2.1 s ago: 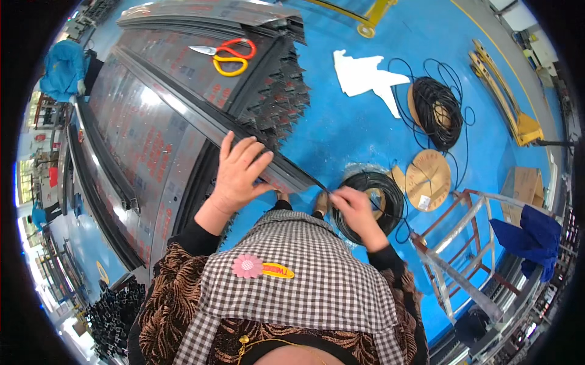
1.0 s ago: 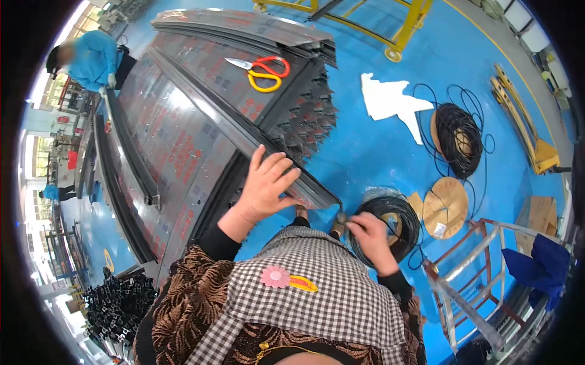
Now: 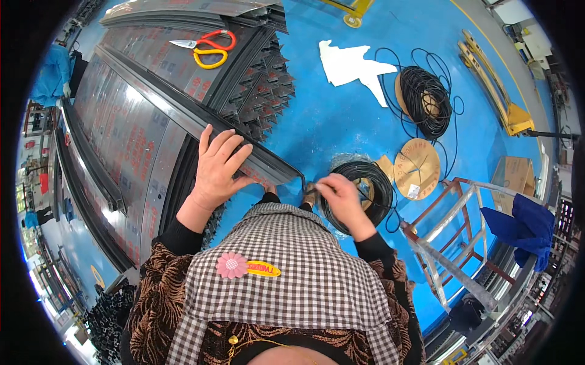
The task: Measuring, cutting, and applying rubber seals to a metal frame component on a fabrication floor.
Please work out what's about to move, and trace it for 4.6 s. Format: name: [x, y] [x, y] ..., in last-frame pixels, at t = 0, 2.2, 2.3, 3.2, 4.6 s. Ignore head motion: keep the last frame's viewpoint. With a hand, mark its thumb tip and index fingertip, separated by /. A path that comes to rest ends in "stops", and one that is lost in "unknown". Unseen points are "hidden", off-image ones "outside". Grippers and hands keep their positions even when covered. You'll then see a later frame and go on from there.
black rubber seal strip: [303, 183] [316, 183] [303, 178] [303, 176] [293, 169]
left hand: [259, 179]/[251, 147] [261, 155]/[257, 150] [261, 157]/[256, 151] unknown
right hand: [318, 189]/[317, 190] [512, 223]/[514, 217] [449, 215]/[449, 208] [321, 189]/[318, 190] [307, 182]/[307, 179]

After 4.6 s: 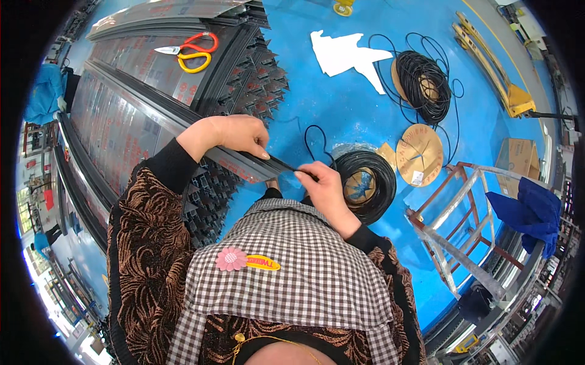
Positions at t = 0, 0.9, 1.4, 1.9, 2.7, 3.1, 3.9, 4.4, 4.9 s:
long dark metal frame profile: [174, 114] [173, 115] [170, 115] [172, 113] [162, 113] [166, 112] [174, 112] [166, 108] [164, 111]
left hand: [263, 157]/[254, 151] [262, 158]/[255, 153] [279, 168]/[274, 161] [264, 158]/[260, 156] [269, 158]/[266, 155] [264, 157]/[258, 154] [265, 155]/[259, 152] [271, 154]/[264, 150] [273, 156]/[266, 152]

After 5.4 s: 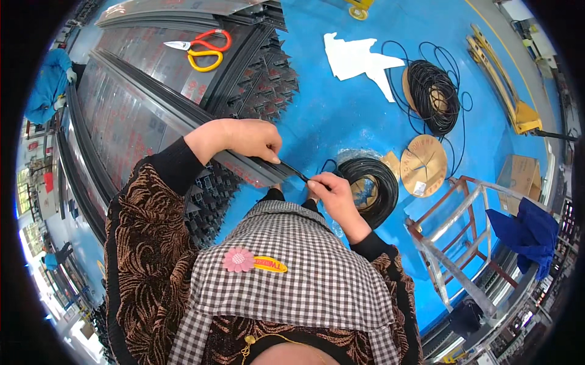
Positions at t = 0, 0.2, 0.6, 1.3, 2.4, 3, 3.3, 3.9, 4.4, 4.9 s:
long dark metal frame profile: [179, 109] [176, 108] [161, 109] [152, 102] [158, 101] [159, 103] [160, 111] [153, 113] [151, 110] [154, 108]
left hand: [272, 160]/[266, 157] [271, 159]/[264, 155] [278, 162]/[270, 158] [279, 165]/[271, 160] [274, 162]/[271, 158] [275, 172]/[271, 168] [260, 149]/[256, 138] [221, 180]/[201, 170] [219, 175]/[202, 166] [212, 167]/[196, 162]
right hand: [310, 185]/[308, 184] [312, 185]/[311, 183] [317, 186]/[316, 184] [313, 184]/[313, 183] [303, 180]/[302, 182] [297, 187]/[296, 184] [282, 193]/[293, 193] [274, 197]/[290, 188] [270, 193]/[286, 188] [264, 184]/[277, 181]

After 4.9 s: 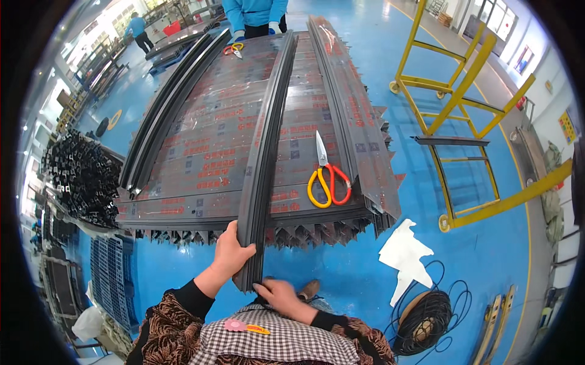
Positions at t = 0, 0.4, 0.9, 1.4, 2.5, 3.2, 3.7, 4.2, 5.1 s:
red and yellow scissors: [325, 173] [325, 171] [329, 166] [310, 312] [293, 331] [324, 342] [275, 251] [314, 333] [469, 321]
long dark metal frame profile: [261, 164] [260, 185] [257, 199] [260, 206] [259, 215] [253, 192] [265, 132] [254, 186] [512, 129]
black rubber seal strip: hidden [269, 304] [269, 298] [272, 300] [275, 308] [337, 320] hidden hidden hidden
left hand: [245, 247]/[241, 230] [242, 289]/[253, 276] [268, 309]/[271, 306] [270, 310]/[273, 309] [274, 310]/[278, 313] [270, 234]/[274, 228] [277, 138]/[270, 135] [265, 199]/[261, 184] [503, 139]/[502, 123]
right hand: [257, 287]/[265, 292] [335, 186]/[334, 170] [330, 178]/[336, 164] [304, 318]/[311, 304] [295, 342]/[296, 326] [296, 342]/[313, 325] [266, 261]/[277, 243] [318, 345]/[329, 331] [457, 323]/[471, 316]

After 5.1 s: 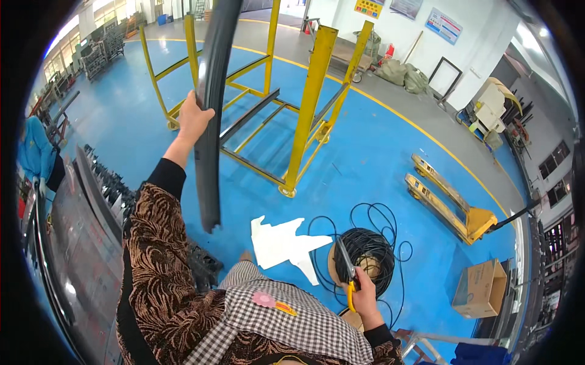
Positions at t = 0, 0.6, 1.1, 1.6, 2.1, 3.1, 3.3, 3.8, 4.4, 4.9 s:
red and yellow scissors: [351, 276] [357, 122] [330, 132] hidden hidden [305, 192] [282, 193] [227, 239] [222, 287] [245, 287]
long dark metal frame profile: [211, 91] [256, 104] [253, 120] [240, 128] stops
black rubber seal strip: hidden hidden hidden hidden hidden [293, 188] [272, 186] [211, 254] [183, 294] [200, 286]
left hand: [208, 111]/[200, 98] [242, 127]/[241, 122] [244, 133]/[243, 130] [226, 147]/[223, 144] [221, 145]/[218, 143] [278, 180]/[280, 184] [261, 178]/[265, 178] [210, 255]/[210, 248] [190, 299]/[185, 294] [205, 290]/[203, 288]
right hand: [342, 286]/[351, 268] [350, 125]/[357, 124] [328, 134]/[328, 134] [315, 135]/[318, 136] [310, 131]/[312, 133] [302, 205]/[300, 193] [280, 204]/[273, 186] [225, 263]/[212, 238] [222, 299]/[210, 284] [250, 298]/[235, 286]

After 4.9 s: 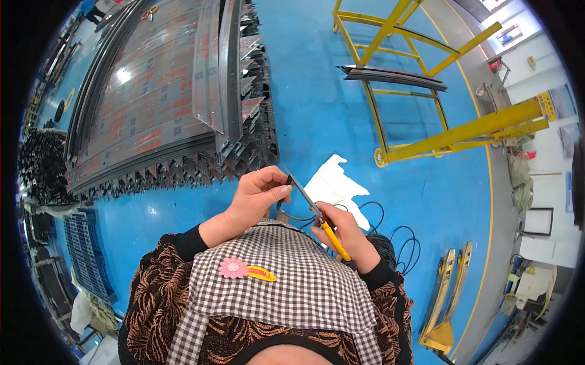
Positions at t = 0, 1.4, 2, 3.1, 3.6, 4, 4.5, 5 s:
red and yellow scissors: [320, 219] [273, 141] [280, 201] [256, 277] [237, 308] [191, 280] [190, 263] [198, 120]
black rubber seal strip: [287, 183] [256, 129] [270, 181] [238, 246] [198, 248] [176, 251] [182, 246] [156, 215]
long dark metal frame profile: [209, 59] [209, 46] [172, 68] [159, 105] stops
left hand: [289, 191]/[289, 188] [202, 69]/[203, 71] [179, 94]/[169, 80] [168, 162]/[172, 162] [196, 256]/[198, 254] [173, 257]/[169, 250] [167, 252]/[167, 246] [144, 221]/[143, 217]
right hand: [313, 232]/[312, 209] [257, 150]/[268, 135] [266, 203]/[280, 192] [238, 271]/[256, 262] [226, 292]/[247, 294] [180, 262]/[201, 268] [170, 254]/[186, 248] [190, 133]/[202, 122]

